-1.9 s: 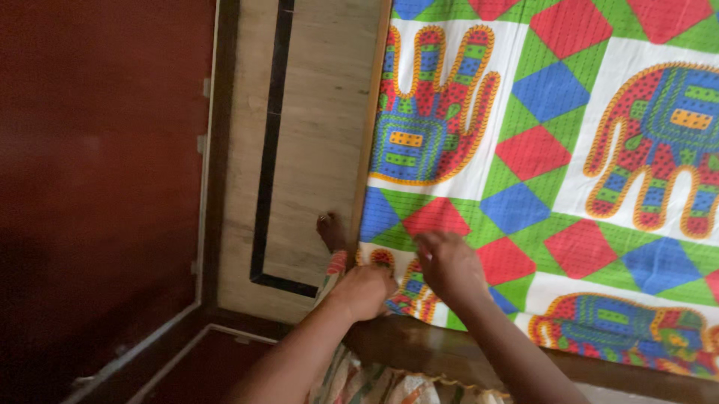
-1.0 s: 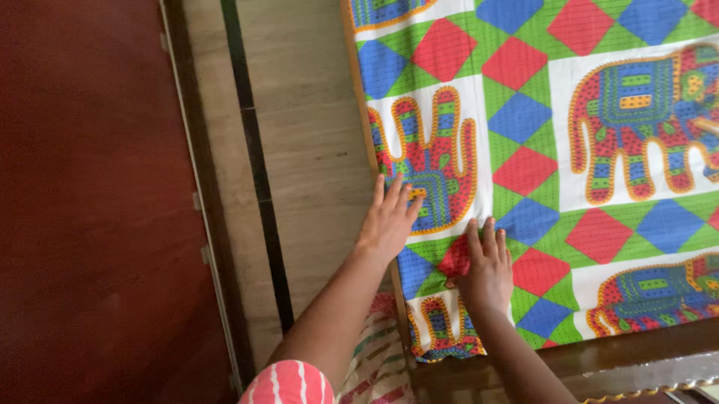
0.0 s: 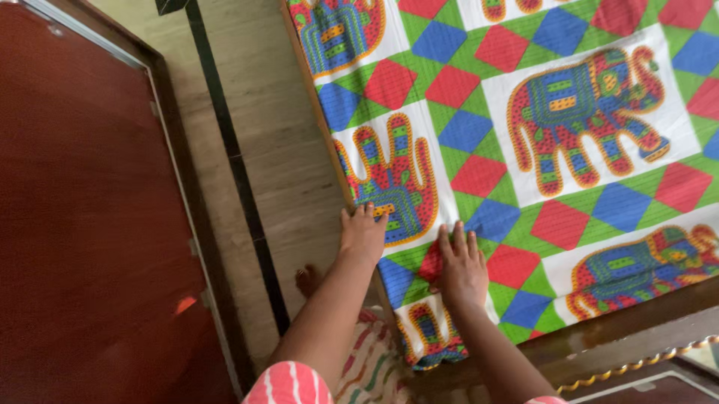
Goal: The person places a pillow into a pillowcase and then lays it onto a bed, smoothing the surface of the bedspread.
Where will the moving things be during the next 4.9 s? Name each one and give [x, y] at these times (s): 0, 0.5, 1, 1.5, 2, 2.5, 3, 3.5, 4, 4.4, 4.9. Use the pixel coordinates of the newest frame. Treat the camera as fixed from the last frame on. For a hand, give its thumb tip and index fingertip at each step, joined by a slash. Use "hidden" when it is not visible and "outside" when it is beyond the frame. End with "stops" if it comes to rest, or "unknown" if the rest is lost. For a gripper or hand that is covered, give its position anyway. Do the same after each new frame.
colorful elephant-print bedspread: [517, 168] [506, 168] [484, 158] [471, 144] [457, 113] [440, 85] [452, 48] [447, 64] [427, 77] [412, 52] [429, 18]
left hand: [378, 227]/[383, 213] [374, 229]/[382, 217] [364, 234]/[366, 234] [362, 232]/[361, 234] [361, 227]/[361, 232] [342, 108]/[359, 72] [331, 106]/[339, 82] [303, 39]/[303, 43] [306, 42]/[304, 47] [304, 42]/[305, 45] [292, 39]/[306, 36]
right hand: [436, 291]/[443, 228] [441, 284]/[444, 227] [439, 278]/[444, 223] [439, 285]/[444, 222] [439, 265]/[446, 229] [357, 159]/[386, 121] [352, 172]/[374, 125] [345, 170]/[352, 165] [347, 177]/[349, 177] [344, 179]/[347, 178] [335, 158]/[349, 164]

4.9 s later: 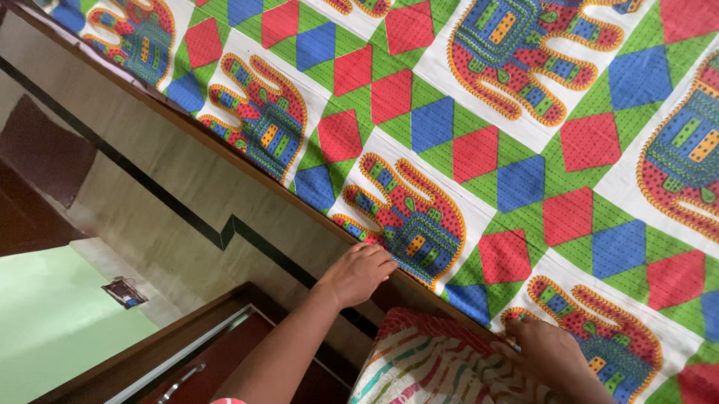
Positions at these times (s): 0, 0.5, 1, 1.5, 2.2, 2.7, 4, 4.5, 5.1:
colorful elephant-print bedspread: [483, 157] [451, 156] [425, 162] [422, 159] [408, 156] [381, 145] [359, 120] [361, 113] [348, 101]
left hand: [388, 276]/[395, 262] [318, 201]/[326, 194] [312, 197]/[315, 201] [308, 202]/[308, 201] [299, 208]/[296, 208] [306, 197]/[301, 196] [269, 168]/[276, 173] [227, 104]/[231, 107] [209, 110]/[208, 113]
right hand: [498, 346]/[509, 336] [409, 277]/[415, 258] [411, 271]/[413, 262] [410, 274]/[407, 264] [383, 267]/[389, 253] [386, 280]/[380, 257] [295, 200]/[280, 178] [291, 201]/[276, 176] [293, 205]/[277, 177]

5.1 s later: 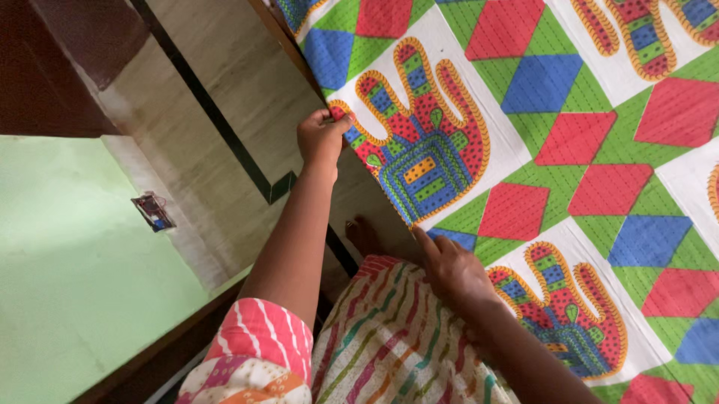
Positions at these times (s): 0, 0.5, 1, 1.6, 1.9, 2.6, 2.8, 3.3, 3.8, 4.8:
colorful elephant-print bedspread: [550, 174] [504, 153] [482, 151] [467, 146] [460, 123] [442, 60] [436, 30] outside outside outside
left hand: [352, 111]/[346, 111] [312, 40]/[283, 19] [291, 48]/[268, 32] [293, 46]/[287, 47] [301, 46]/[293, 53] [304, 50]/[293, 58] [304, 51]/[293, 58] [297, 52]/[273, 51] outside outside
right hand: [428, 264]/[419, 226] [430, 264]/[426, 217] [432, 266]/[416, 228] [354, 135]/[354, 126] [359, 144]/[366, 136] [360, 141]/[367, 137] [351, 139]/[359, 130] [307, 87]/[311, 65] [316, 90]/[303, 54] [271, 47]/[282, 43]

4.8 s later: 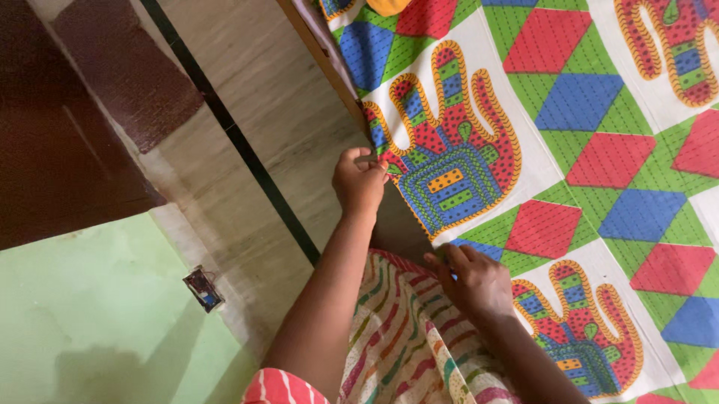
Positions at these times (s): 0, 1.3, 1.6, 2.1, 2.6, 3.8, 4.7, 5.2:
colorful elephant-print bedspread: [567, 191] [521, 152] [516, 151] [502, 139] [498, 128] [467, 120] [507, 85] [476, 81]
left hand: [383, 160]/[371, 152] [336, 51]/[330, 60] [338, 39]/[333, 41] outside outside outside outside outside
right hand: [431, 258]/[442, 254] [404, 201]/[415, 195] [402, 199]/[412, 173] [406, 199]/[413, 166] [404, 199]/[413, 170] [355, 115]/[363, 116] [350, 116]/[361, 109] [345, 122]/[358, 114]

